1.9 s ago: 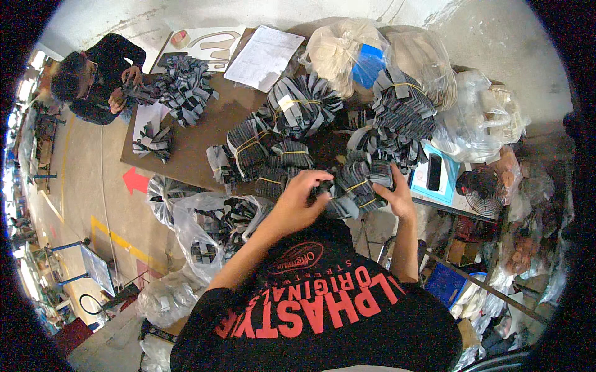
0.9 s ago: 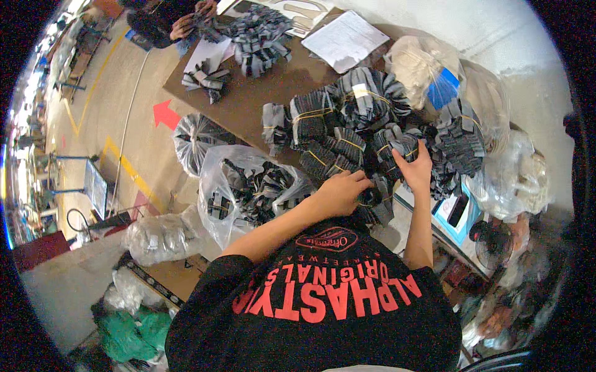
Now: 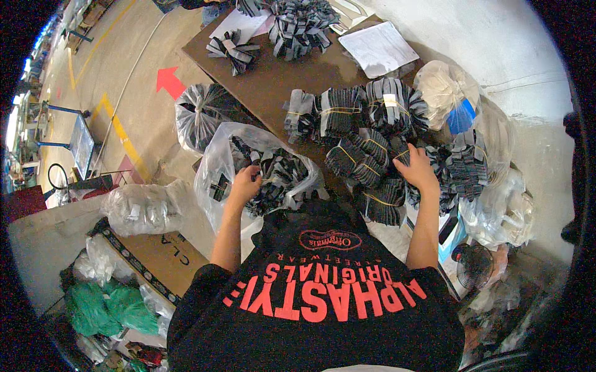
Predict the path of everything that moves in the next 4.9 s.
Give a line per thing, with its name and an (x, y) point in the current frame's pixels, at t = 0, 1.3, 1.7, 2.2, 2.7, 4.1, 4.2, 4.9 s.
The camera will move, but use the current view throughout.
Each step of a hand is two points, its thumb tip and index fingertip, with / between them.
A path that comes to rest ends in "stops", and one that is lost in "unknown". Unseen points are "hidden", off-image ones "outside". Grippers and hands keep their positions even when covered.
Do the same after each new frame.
banded stack of grey fabric pieces: (401, 152) (401, 154) (401, 154) (401, 154) (397, 152) (411, 166) (412, 168) (423, 172)
clear plastic bag: (253, 175) (245, 179) (248, 173) (249, 172) (247, 164) (248, 173) stops
left hand: (261, 177)/(258, 168) (285, 187)/(258, 167) (270, 194)/(246, 172) (264, 192)/(234, 173) (256, 192)/(243, 181) (254, 199)/(242, 185) (254, 198)/(241, 184) (248, 195)/(236, 181)
right hand: (395, 161)/(409, 142) (305, 197)/(299, 191) (309, 185)/(302, 176) (398, 151)/(400, 141) (392, 173)/(406, 138) (421, 185)/(452, 155) (421, 186)/(451, 156) (438, 193)/(432, 173)

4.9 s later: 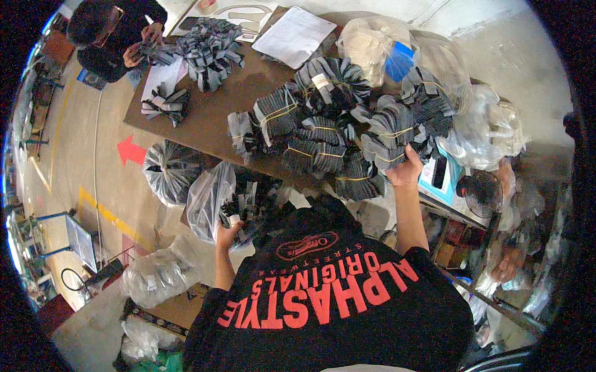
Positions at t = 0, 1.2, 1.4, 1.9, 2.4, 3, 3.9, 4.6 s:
banded stack of grey fabric pieces: (387, 133) (358, 125) (352, 125) (362, 130) stops
clear plastic bag: (228, 202) (239, 201) (239, 202) (238, 205) (241, 212) (219, 217) (209, 218) (172, 220)
large tagged bundle of grey and black strips: (247, 206) (231, 214) (232, 217) (230, 224) (227, 234) (200, 250) (200, 261) (194, 236)
left hand: (240, 223)/(226, 215) (222, 236)/(202, 232) (222, 237)/(201, 236) (225, 244)/(208, 241) (221, 257)/(204, 251) (196, 272)/(163, 274) (193, 281)/(184, 283) (190, 273)/(193, 256)
right hand: (410, 147)/(395, 130) (355, 135)/(363, 110) (341, 127)/(347, 108) (284, 193)/(296, 186) (297, 206)/(298, 202) (245, 210)/(241, 208) (206, 183)/(205, 175) (201, 225)/(181, 172)

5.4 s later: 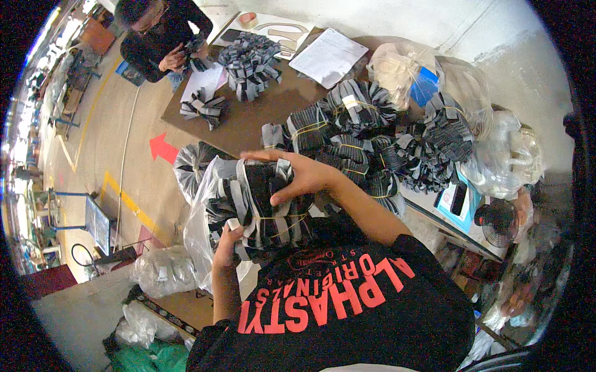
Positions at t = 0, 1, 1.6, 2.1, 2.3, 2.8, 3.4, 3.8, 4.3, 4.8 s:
dark fabric bundle with yellow band: (384, 191) (384, 191) (384, 191) (391, 177) (395, 171) (404, 153) (410, 166) (428, 170) (443, 153) (443, 153)
large tagged bundle of grey and black strips: (259, 205) (288, 182) (290, 155) (330, 55) (328, 43) (351, 52) stops
left hand: (239, 228)/(242, 220) (238, 182)/(246, 173) (259, 171)/(270, 151) (298, 59)/(310, 56) (313, 34)/(314, 43) (338, 67)/(330, 48) (339, 140)/(347, 135) (351, 170)/(357, 155) (367, 151)/(368, 141) (378, 143)/(368, 143)
right hand: (271, 208)/(246, 159) (326, 164)/(311, 157) (371, 164)/(373, 143) (365, 170)/(366, 166) (376, 172)/(378, 165) (375, 182)/(401, 172) (369, 206)/(395, 181) (378, 216)/(401, 194) (384, 182)/(399, 172) (391, 165)/(387, 168)

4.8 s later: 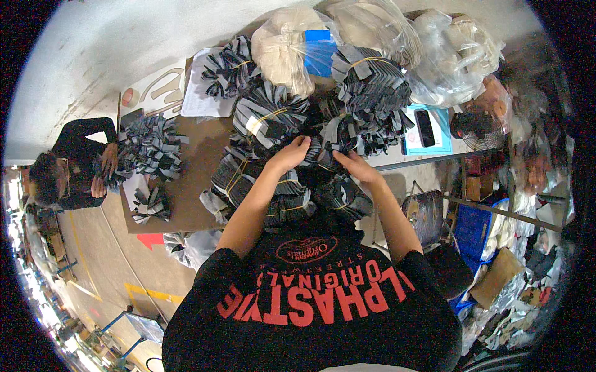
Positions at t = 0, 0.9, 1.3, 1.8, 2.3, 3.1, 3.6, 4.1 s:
banded stack of grey fabric pieces: (323, 151) (284, 177) (273, 209) (279, 216) (284, 220) (276, 225) (257, 225) (252, 210)
small banded stack of grey fabric pieces: hidden hidden hidden hidden (303, 220) (316, 186) (334, 165) (342, 164)
left hand: (310, 137)/(303, 137) (253, 153)/(264, 149) (242, 192)/(261, 179) (273, 240)/(269, 189) (296, 247)/(280, 187) (288, 245)/(286, 188) (247, 204)/(269, 196) (231, 187)/(241, 177)
right hand: (334, 152)/(334, 151) (301, 207)/(305, 169) (296, 228)/(291, 200) (281, 231)/(278, 189) (300, 230)/(278, 185) (313, 177)/(310, 138) (352, 154)/(342, 147) (359, 154)/(348, 146)

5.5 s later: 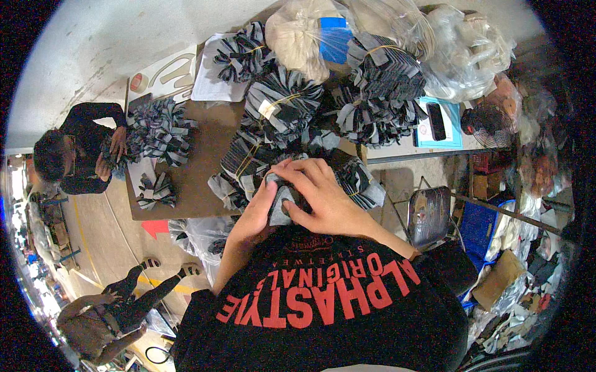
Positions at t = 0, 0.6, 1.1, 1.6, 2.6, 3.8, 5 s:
banded stack of grey fabric pieces: (282, 197) (275, 188) (273, 189) (276, 179) (285, 180) (290, 181) (293, 177)
small stack of grey fabric pieces: (324, 139) (326, 139) (326, 137) (326, 145) (324, 170) (300, 170) (303, 166)
left hand: (270, 175)/(285, 161) (257, 175)/(274, 158) (266, 183)/(273, 163) (268, 173)/(271, 155) (279, 168)/(284, 156) (280, 170)/(288, 150) (293, 173)/(288, 145)
right hand: (289, 203)/(279, 169) (330, 151)/(327, 126) (329, 152)/(322, 128) (323, 146)/(325, 134) (323, 162)/(311, 145) (310, 168)/(308, 153) (308, 169)/(315, 156)

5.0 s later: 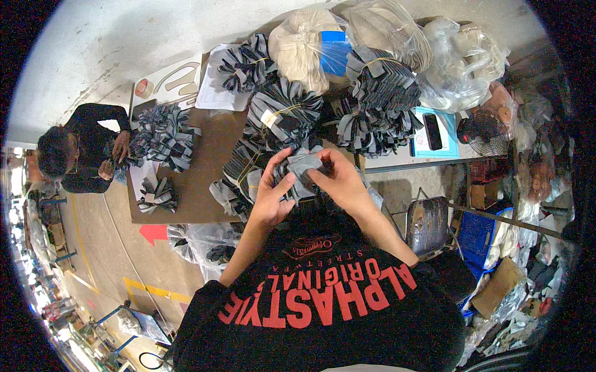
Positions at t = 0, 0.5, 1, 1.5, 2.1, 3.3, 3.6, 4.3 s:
banded stack of grey fabric pieces: (294, 180) (295, 183) (294, 179) (290, 179) (282, 175) (276, 175) (280, 173) (281, 172)
small stack of grey and black fabric pieces: hidden hidden hidden hidden hidden (318, 145) (328, 134) (296, 160)
left hand: (294, 175)/(290, 149) (286, 165)/(295, 153) (292, 175)/(286, 141) (292, 167)/(287, 138) (271, 163)/(277, 148) (268, 171)/(269, 158) (272, 164)/(273, 155) (286, 162)/(283, 145)
right hand: (309, 173)/(315, 161) (312, 182)/(297, 171) (296, 203)/(290, 148) (288, 200)/(283, 146) (301, 171)/(302, 128) (311, 155)/(319, 135) (321, 139)/(331, 124) (290, 155)/(292, 144)

